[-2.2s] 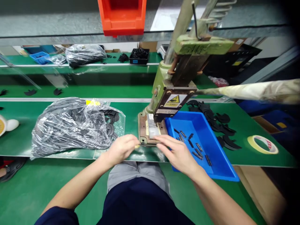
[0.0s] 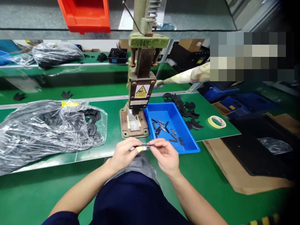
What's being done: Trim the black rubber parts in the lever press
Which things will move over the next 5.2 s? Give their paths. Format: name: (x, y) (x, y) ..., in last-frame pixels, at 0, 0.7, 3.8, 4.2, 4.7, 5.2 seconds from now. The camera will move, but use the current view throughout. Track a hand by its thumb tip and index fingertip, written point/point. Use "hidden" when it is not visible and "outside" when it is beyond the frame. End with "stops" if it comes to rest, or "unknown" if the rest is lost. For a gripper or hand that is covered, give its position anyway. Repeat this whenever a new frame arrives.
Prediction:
tape-wrapped press lever: (197, 74) (197, 74) hidden (172, 113) (170, 112) (168, 113)
small black strip: (146, 146) (140, 154) (131, 119) (132, 119) hidden hidden
left hand: (141, 148)/(144, 146) (134, 156)/(137, 153) (126, 122)/(132, 120) (126, 123)/(132, 121) (96, 130)/(91, 129) (89, 126)/(90, 125)
right hand: (152, 148)/(154, 146) (145, 158)/(147, 155) unknown

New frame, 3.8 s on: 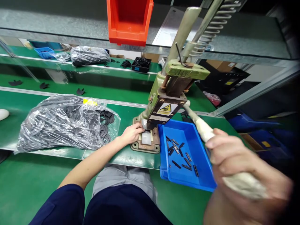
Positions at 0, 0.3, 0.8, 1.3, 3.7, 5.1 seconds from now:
tape-wrapped press lever: hidden (195, 138) (191, 135) (187, 136) (185, 137) (193, 136)
black curved rubber piece: hidden hidden hidden (104, 123) (141, 128) (140, 131)
left hand: (139, 132)/(145, 131) (138, 133)/(145, 132) (107, 132)/(103, 130) (102, 127)/(103, 126) (144, 130)/(138, 128) (110, 125)/(111, 125)

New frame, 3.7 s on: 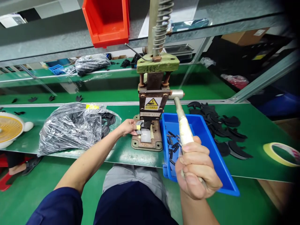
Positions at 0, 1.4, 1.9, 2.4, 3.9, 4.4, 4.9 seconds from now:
black curved rubber piece: hidden hidden hidden (99, 118) (141, 123) stops
left hand: (143, 129)/(136, 126) (110, 127)/(112, 127) (108, 125)/(106, 123) (101, 121)/(102, 116) (143, 126)/(141, 124) unknown
right hand: (186, 169)/(184, 173) (184, 169)/(192, 172) (183, 171)/(185, 175) (184, 170)/(182, 175) unknown

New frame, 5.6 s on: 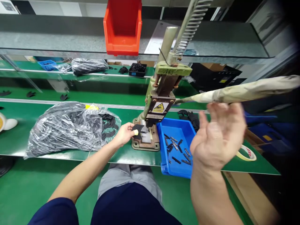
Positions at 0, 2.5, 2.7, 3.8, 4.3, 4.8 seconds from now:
black curved rubber piece: (137, 131) (90, 94) (92, 97) stops
black curved rubber piece: (138, 129) (90, 93) (92, 97) stops
small black strip: hidden hidden (169, 143) (161, 157) (151, 169) (147, 168)
left hand: (140, 132)/(136, 129) (103, 97)/(100, 95) (107, 98)/(104, 95) unknown
right hand: (204, 126)/(222, 108) (168, 141)/(167, 141) (172, 141)/(171, 142) (162, 160)/(160, 157) (149, 170)/(152, 170) (146, 171)/(147, 171)

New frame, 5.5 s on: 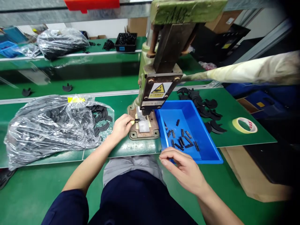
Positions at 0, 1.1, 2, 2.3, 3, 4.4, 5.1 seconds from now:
tape-wrapped press lever: (248, 71) hidden (193, 119) (194, 119) (194, 117) hidden (196, 116)
black curved rubber piece: hidden hidden (113, 136) (125, 146) (132, 119) (136, 118) (136, 119)
left hand: (133, 121)/(134, 122) (133, 121)/(142, 119) (114, 138)/(113, 134) (128, 160)/(126, 146) (135, 122)/(131, 122) (139, 117)/(134, 118) (138, 117)/(135, 117)

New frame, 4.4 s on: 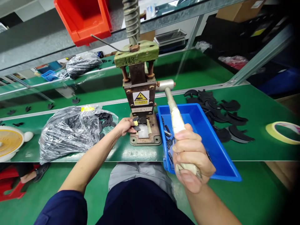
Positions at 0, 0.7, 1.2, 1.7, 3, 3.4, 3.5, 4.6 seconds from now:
tape-wrapped press lever: hidden (179, 122) (178, 123) (177, 122) (171, 125) (170, 124) (171, 124) (176, 123)

